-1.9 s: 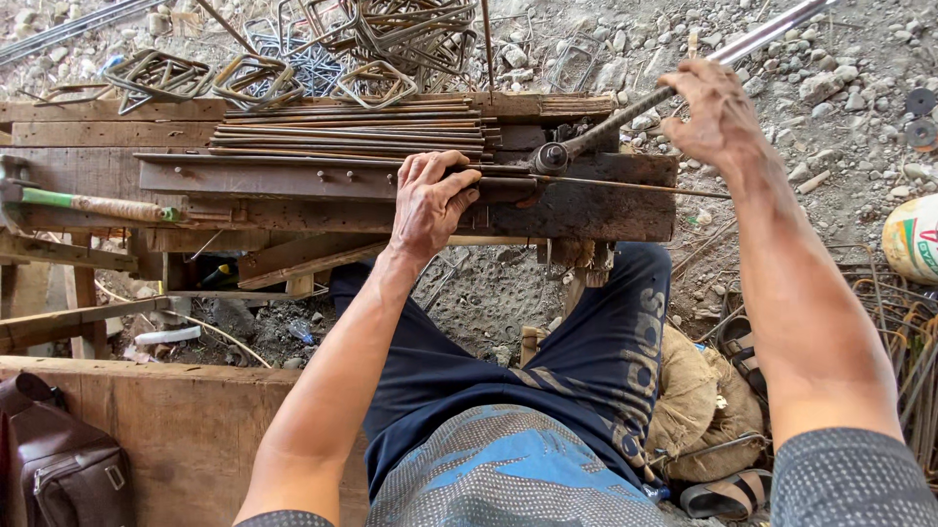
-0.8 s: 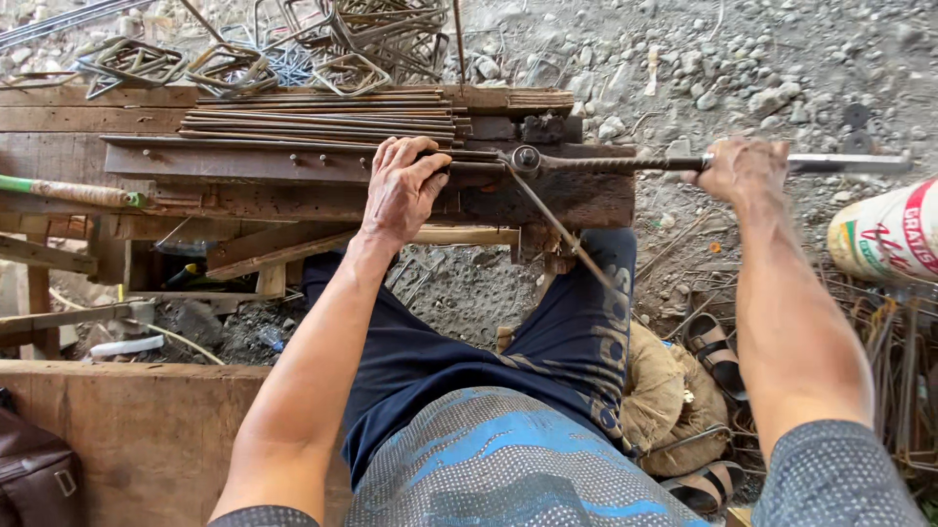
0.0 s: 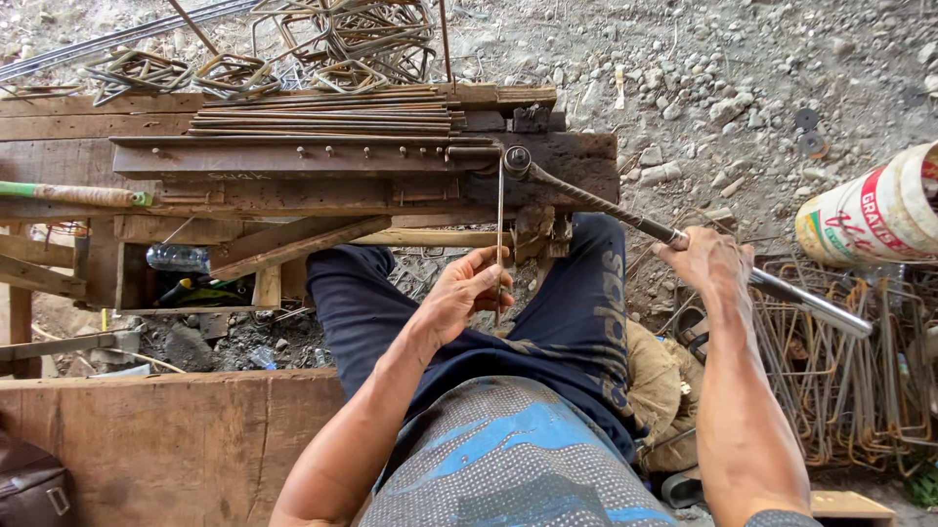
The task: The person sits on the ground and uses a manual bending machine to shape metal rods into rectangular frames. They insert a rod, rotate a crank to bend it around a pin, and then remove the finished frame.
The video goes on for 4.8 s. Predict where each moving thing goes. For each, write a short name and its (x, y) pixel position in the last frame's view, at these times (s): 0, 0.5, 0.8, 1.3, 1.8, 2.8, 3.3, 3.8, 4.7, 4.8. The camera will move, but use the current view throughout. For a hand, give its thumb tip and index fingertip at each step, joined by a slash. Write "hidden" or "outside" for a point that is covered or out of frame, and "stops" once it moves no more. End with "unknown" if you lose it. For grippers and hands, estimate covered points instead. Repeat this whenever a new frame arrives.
long metal bending lever with chrome handle: (680, 240) (681, 227) (680, 221) (681, 214) (681, 219) (668, 164) (645, 85) (612, 15) stops
thin steel rod: (500, 212) (500, 219) (504, 214) (506, 192) (465, 185) (478, 182) (508, 123) (513, 128) (501, 149) (503, 151)
left hand: (501, 269)/(507, 252) (498, 301)/(511, 295) (513, 298)/(519, 297) (515, 275)/(521, 275) (470, 297)/(474, 297) (513, 300)/(513, 298) (447, 126)/(454, 116) (458, 119)/(464, 127) (445, 143)/(446, 132) (445, 147)/(445, 134)
right hand: (656, 245)/(679, 255) (658, 235)/(683, 244) (653, 230)/(680, 239) (659, 221)/(680, 233) (661, 223)/(683, 239) (478, 238)/(479, 217) (554, 120)/(550, 124) (545, 131)/(558, 149) (537, 145)/(544, 153) (534, 152)/(543, 157)

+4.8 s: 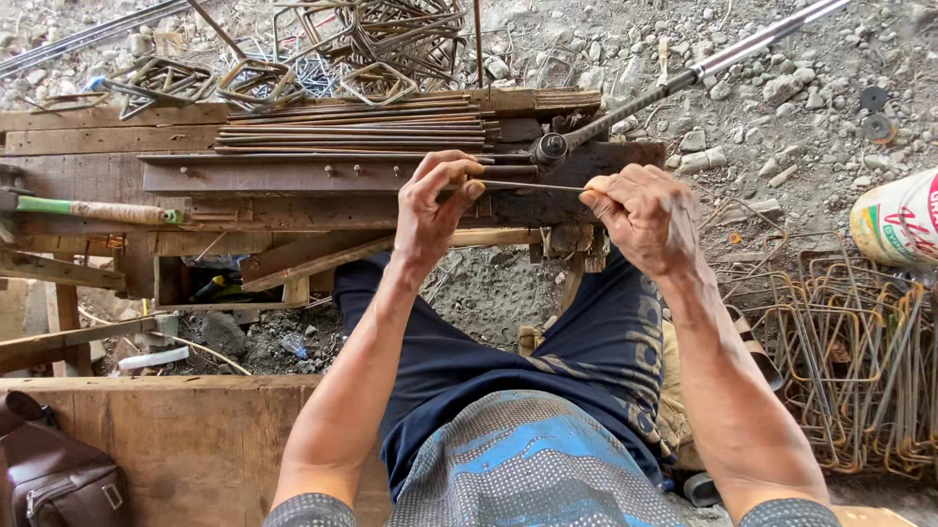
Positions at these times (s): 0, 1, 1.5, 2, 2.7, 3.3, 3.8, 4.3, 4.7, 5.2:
thin steel rod: (545, 186) (548, 207) (537, 218) (532, 220) (536, 221) (539, 223) (467, 222) (490, 242) (527, 190) (526, 162)
left hand: (484, 182)/(483, 166) (479, 189)/(473, 165) (479, 169)/(478, 166) (476, 181)/(475, 174) (547, 335)/(539, 354) (542, 341)/(544, 355) (438, 286)/(443, 277) (426, 242)/(426, 231) (472, 216)/(472, 199) (477, 199)/(476, 180)
right hand: (580, 187)/(588, 190) (559, 251)/(556, 247) (531, 222)/(528, 211) (523, 261)/(519, 253) (528, 258)/(524, 238) (531, 256)/(527, 239) (456, 278)/(458, 255) (496, 297)/(489, 273) (564, 209)/(557, 205) (567, 165)/(564, 172)

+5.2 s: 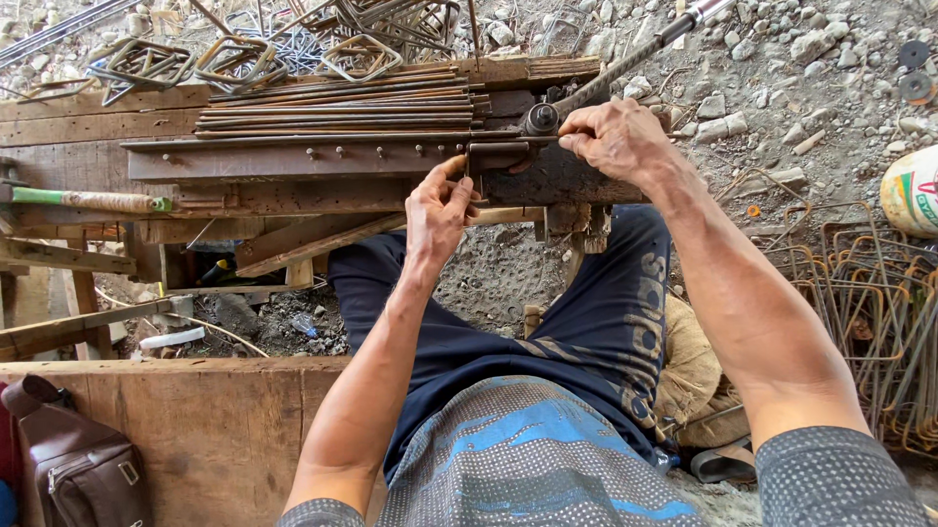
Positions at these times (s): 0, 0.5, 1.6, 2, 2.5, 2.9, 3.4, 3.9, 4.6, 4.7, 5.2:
long metal bending lever with chrome handle: (693, 16) (693, 16) (729, 58) (750, 193) (742, 234) (726, 267) (738, 230) (745, 221) stops
thin steel rod: (520, 139) (519, 141) (528, 145) (528, 154) (527, 165) (527, 159) (528, 154) (530, 150) (491, 148) (462, 175) (471, 175)
left hand: (468, 181)/(467, 160) (490, 206)/(465, 149) (485, 212)/(464, 156) (482, 208)/(453, 173) (532, 262)/(543, 259) (514, 261)/(526, 261) (537, 263)/(542, 266) (535, 261)/(544, 265) (495, 260)/(510, 259) (481, 271)/(493, 272) (505, 270)/(514, 272)
right hand: (566, 141)/(563, 148) (575, 132)/(572, 137) (723, 49)/(755, 61) (730, 197)/(765, 211) (719, 243)/(746, 251) (718, 278)/(738, 299) (723, 242)/(754, 251) (736, 229)/(752, 241) stops

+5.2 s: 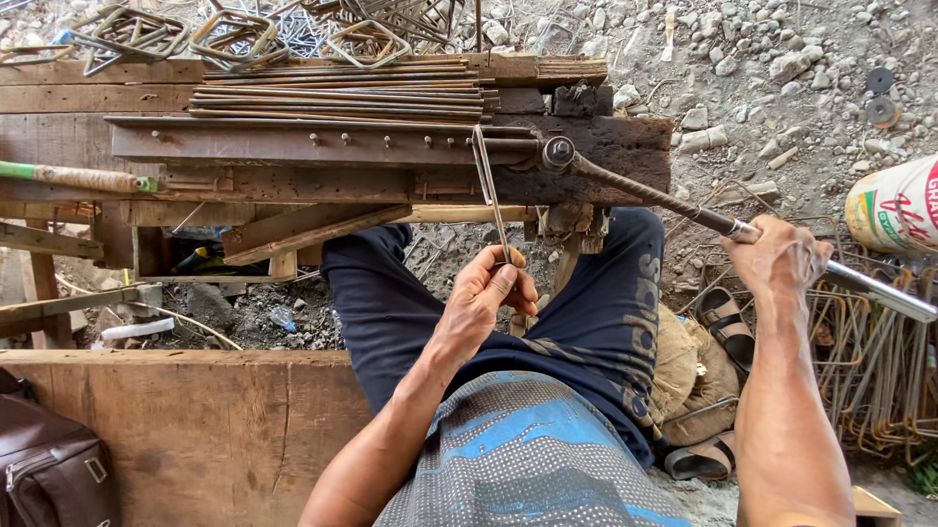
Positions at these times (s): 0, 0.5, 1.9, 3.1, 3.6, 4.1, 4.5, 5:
long metal bending lever with chrome handle: (736, 230) (734, 231) (729, 74) (696, 36) (708, 56) (728, 77) (742, 192) (717, 276)
thin steel rod: (484, 168) (484, 167) (487, 148) (501, 144) (503, 141) (498, 148) (503, 162) (502, 160)
left hand: (513, 265)/(522, 267) (515, 266)/(524, 267) (505, 210)/(527, 190) (519, 209)/(541, 179) (525, 204)/(537, 172) (527, 209)/(527, 209) (528, 206)/(521, 212) (529, 206)/(518, 213)
right hand: (723, 231)/(744, 245) (716, 243)/(737, 248) (583, 151)/(578, 158) (688, 53)/(676, 47) (705, 74)/(719, 77) (719, 93)/(744, 98) (717, 201)/(752, 215) (705, 277)/(723, 289)

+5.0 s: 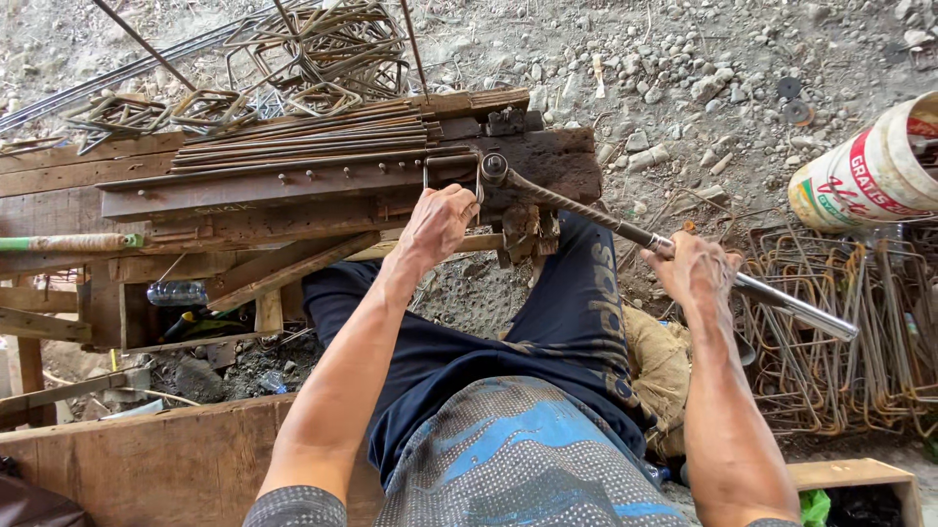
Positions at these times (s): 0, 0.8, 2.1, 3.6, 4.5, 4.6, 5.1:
long metal bending lever with chrome handle: (654, 242) (662, 214) (663, 211) (661, 179) (602, 75) (600, 74) (611, 79)
left hand: (480, 205)/(473, 214) (472, 220)/(462, 191) (453, 220)/(443, 161) (484, 206)/(473, 170) (482, 213)/(477, 177) stops
right hand: (649, 250)/(668, 259) (652, 229)/(677, 233) (662, 217)/(676, 226) (662, 177)/(678, 198) (611, 85)/(618, 94) (597, 86)/(616, 98) (610, 88)/(626, 88)

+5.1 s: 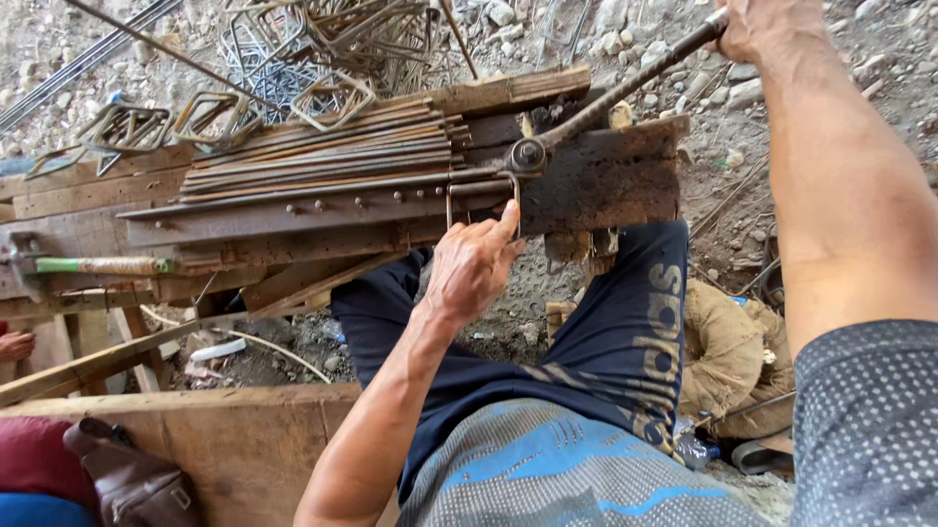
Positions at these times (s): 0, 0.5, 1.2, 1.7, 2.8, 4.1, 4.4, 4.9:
long metal bending lever with chrome handle: (718, 25) (766, 153) (760, 214) (721, 329) (755, 251) stops
thin steel rod: (482, 205) (481, 200) (483, 203) (484, 211) (444, 187) (339, 103) stops
left hand: (521, 247)/(515, 204) (519, 243)/(514, 203) (520, 228)/(521, 194) (525, 238)/(525, 210) (381, 175)/(382, 174) (325, 134)/(311, 127) (323, 153)/(321, 147) (324, 151)/(317, 141)
right hand: (715, 31)/(740, 27) (738, 156)/(791, 174) (774, 218)/(786, 235) (715, 341)/(735, 361) (747, 258)/(771, 278) (753, 249)/(764, 260) (765, 245)/(776, 267) (759, 245)/(771, 266)

